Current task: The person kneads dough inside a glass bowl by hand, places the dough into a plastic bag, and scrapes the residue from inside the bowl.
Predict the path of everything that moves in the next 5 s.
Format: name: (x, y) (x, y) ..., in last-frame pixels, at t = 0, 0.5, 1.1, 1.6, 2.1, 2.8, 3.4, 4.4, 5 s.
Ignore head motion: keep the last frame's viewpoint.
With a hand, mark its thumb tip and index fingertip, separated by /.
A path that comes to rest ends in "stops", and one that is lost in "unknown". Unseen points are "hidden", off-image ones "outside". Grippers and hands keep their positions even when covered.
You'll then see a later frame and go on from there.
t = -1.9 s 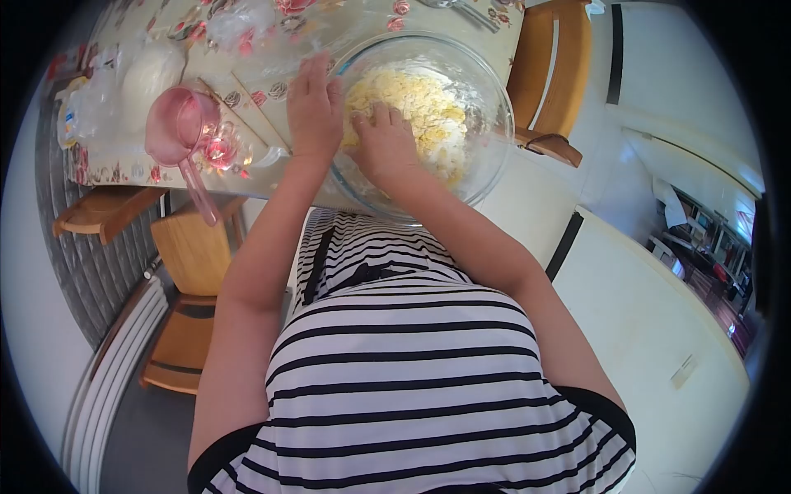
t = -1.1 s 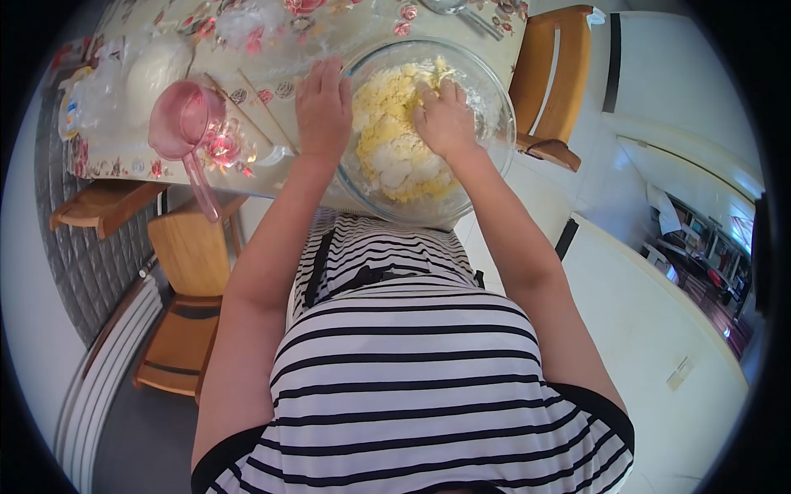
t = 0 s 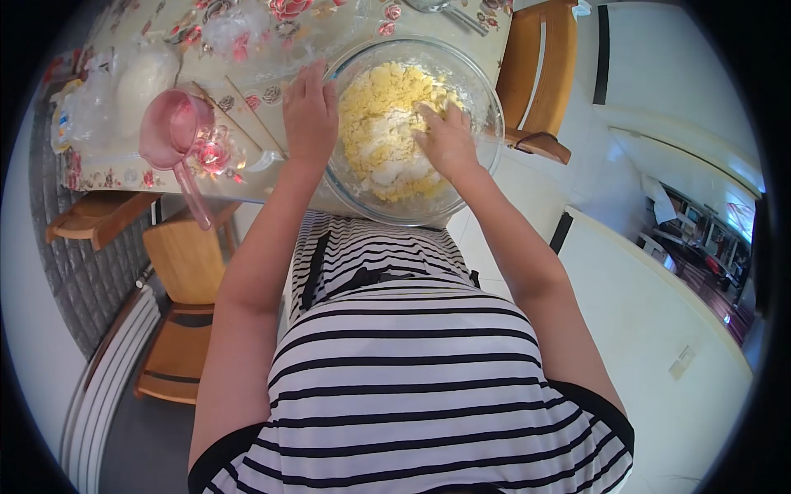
right hand: (408, 139)/(415, 106) (400, 123)/(413, 100) (400, 156)/(421, 111) (412, 159)/(411, 130) (373, 169)/(377, 138) (356, 167)/(364, 117) (383, 166)/(381, 121) (417, 139)/(449, 122) (428, 151)/(420, 120)

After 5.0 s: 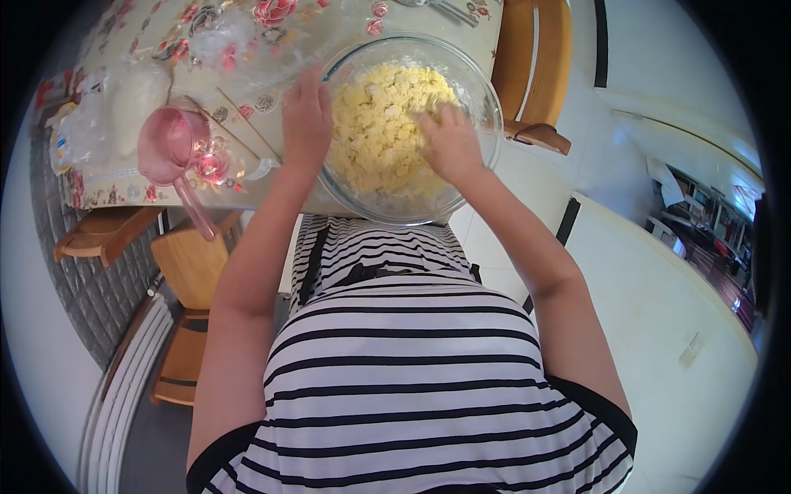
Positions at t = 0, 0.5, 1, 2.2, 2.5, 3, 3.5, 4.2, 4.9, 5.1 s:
yellow dough: (388, 128) (390, 130) (389, 130) (389, 120) (395, 126) (394, 132) (403, 126) (407, 128) (403, 132) (405, 144)
left hand: (326, 86)/(319, 64) (325, 88)/(318, 64) (324, 86)/(315, 61) (325, 93)/(321, 68) (326, 93)/(319, 69) (326, 94)/(319, 69) (370, 124)/(350, 96) (372, 76)/(379, 83) (369, 87)/(364, 76) (371, 90)/(371, 89)
right hand: (424, 149)/(415, 117) (427, 112)/(430, 87) (403, 176)/(413, 174) (370, 171)/(359, 156) (364, 156)/(355, 117) (405, 125)/(392, 107) (419, 126)/(413, 101) (401, 73)/(402, 91) (403, 62)/(403, 58) (385, 101)/(386, 96)

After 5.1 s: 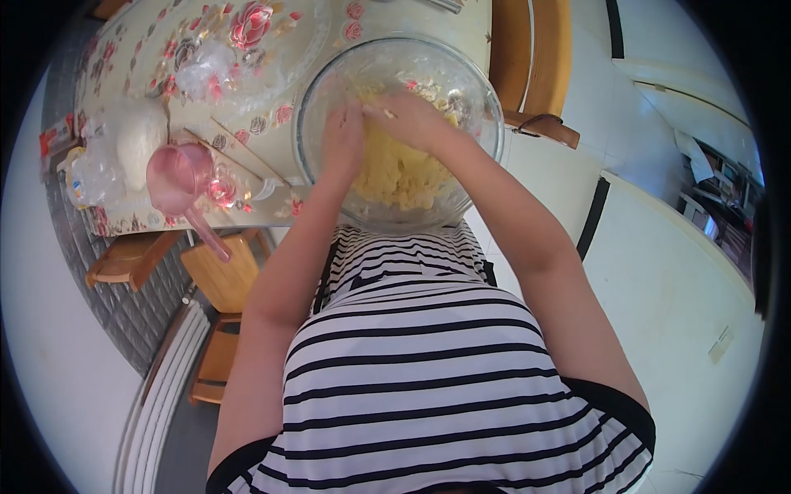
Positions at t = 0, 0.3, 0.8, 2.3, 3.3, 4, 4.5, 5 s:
yellow dough: (398, 153) (401, 147) (393, 140) (391, 133) (393, 129) (391, 135) (391, 119) (390, 132)
left hand: (353, 104)/(356, 99) (373, 124)/(367, 117) (370, 93)/(363, 104) (351, 113)/(366, 119) (376, 112)/(375, 123) (353, 147)/(351, 142) (365, 129)/(362, 132) (345, 129)/(347, 131)
right hand: (368, 113)/(373, 104) (422, 108)/(442, 110) (390, 90)/(401, 108) (386, 117)/(403, 123) (410, 106)/(407, 129) (413, 147)/(417, 153) (394, 114)/(396, 134) (416, 133)/(425, 142)

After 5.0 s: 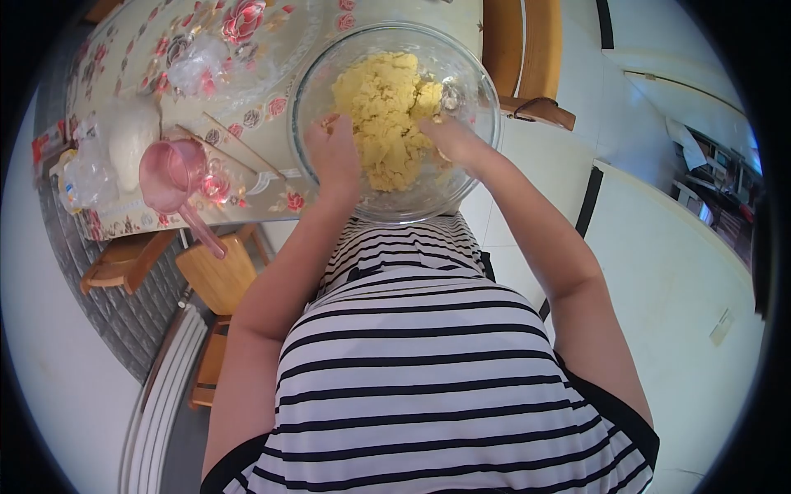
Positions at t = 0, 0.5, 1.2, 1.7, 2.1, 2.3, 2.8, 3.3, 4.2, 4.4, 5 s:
yellow dough: (386, 119) (383, 105) (386, 110) (386, 126) (390, 122) (391, 122) (393, 125) (395, 125) (391, 133) stops
left hand: (341, 116)/(343, 119) (352, 113)/(361, 119) (348, 95)/(322, 91) (357, 56)/(370, 63) (368, 57)/(359, 70) (372, 93)/(358, 94) (378, 76)/(371, 78) (386, 90)/(368, 88) (354, 88)/(349, 77) (373, 88)/(366, 87) (388, 152)/(374, 105)
right hand: (412, 119)/(421, 129) (385, 108)/(371, 130) (427, 94)/(449, 95) (377, 53)/(401, 65) (390, 62)/(399, 74) (403, 92)/(426, 92) (404, 76)/(395, 105) (402, 87)/(413, 103) (397, 71)/(402, 66) (388, 70)/(396, 78) (388, 113)/(393, 98)

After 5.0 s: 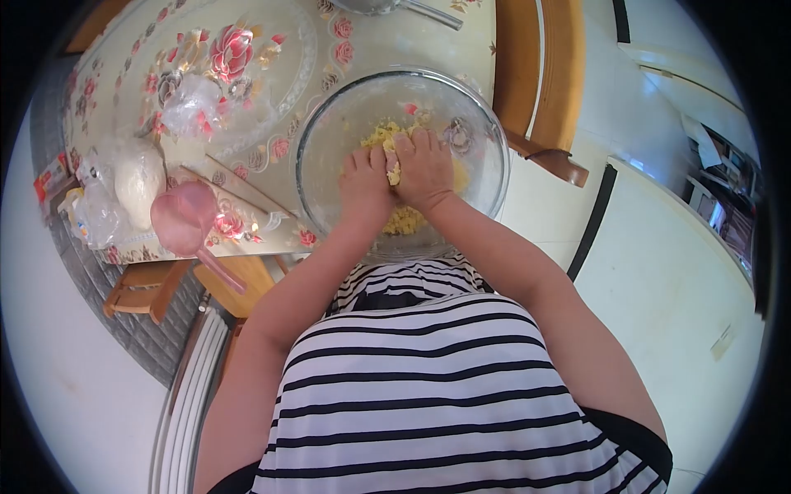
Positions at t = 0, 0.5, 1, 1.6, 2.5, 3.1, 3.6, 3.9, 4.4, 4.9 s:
yellow dough: (400, 178) (400, 182) (390, 189) (389, 166) (395, 193) (397, 185) (400, 181) (401, 188) (400, 186) (397, 177)
left hand: (396, 194)/(379, 148) (399, 184)/(382, 150) (390, 195)/(364, 142) (383, 180)/(376, 131) (400, 218)/(376, 165) (389, 206)/(382, 168) (389, 197)/(375, 161) (396, 211)/(377, 162) (409, 222)/(383, 171) (405, 205)/(378, 168)
right hand: (393, 159)/(399, 143) (396, 152)/(398, 135) (385, 141)/(401, 120) (382, 148)/(388, 132) (397, 175)/(400, 155) (394, 173)/(400, 166) (389, 156)/(398, 149) (389, 149)/(402, 139) (395, 172)/(400, 167) (393, 155)/(400, 152)

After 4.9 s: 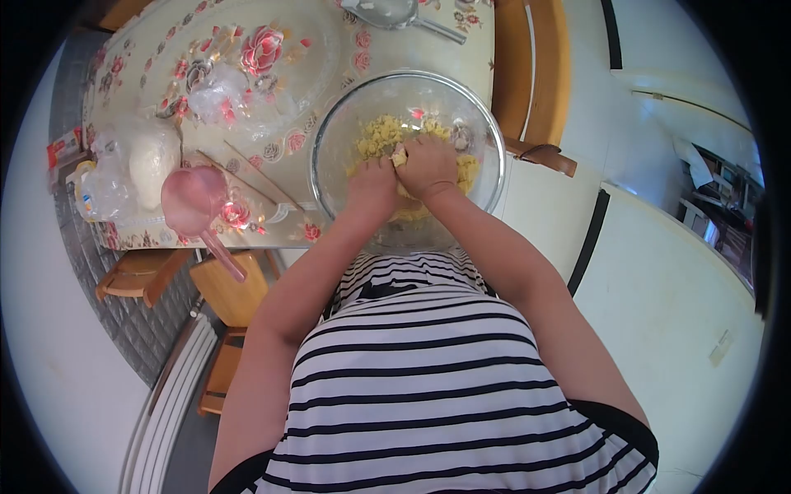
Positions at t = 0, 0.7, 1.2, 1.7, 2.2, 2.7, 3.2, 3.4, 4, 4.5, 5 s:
yellow dough: (403, 173) (397, 137) (406, 158) (412, 153) (414, 172) (412, 175) (408, 184) (406, 184) (405, 184) (402, 199) (403, 187)
left hand: (409, 201)/(386, 164) (385, 149)/(382, 113) (405, 185)/(374, 145) (394, 186)/(374, 154) (399, 171)/(380, 147) (424, 110)/(426, 117) (414, 182)/(414, 126) (411, 180)/(416, 125) (417, 169)/(418, 123) (405, 214)/(399, 149) (399, 192)/(408, 154)
right hand: (400, 151)/(407, 150) (392, 123)/(397, 111) (392, 150)/(388, 134) (385, 152)/(387, 141) (425, 160)/(429, 137) (464, 109)/(446, 121) (422, 140)/(427, 132) (410, 138)/(421, 138) (425, 126)/(429, 126) (395, 176)/(404, 170) (404, 163)/(412, 151)

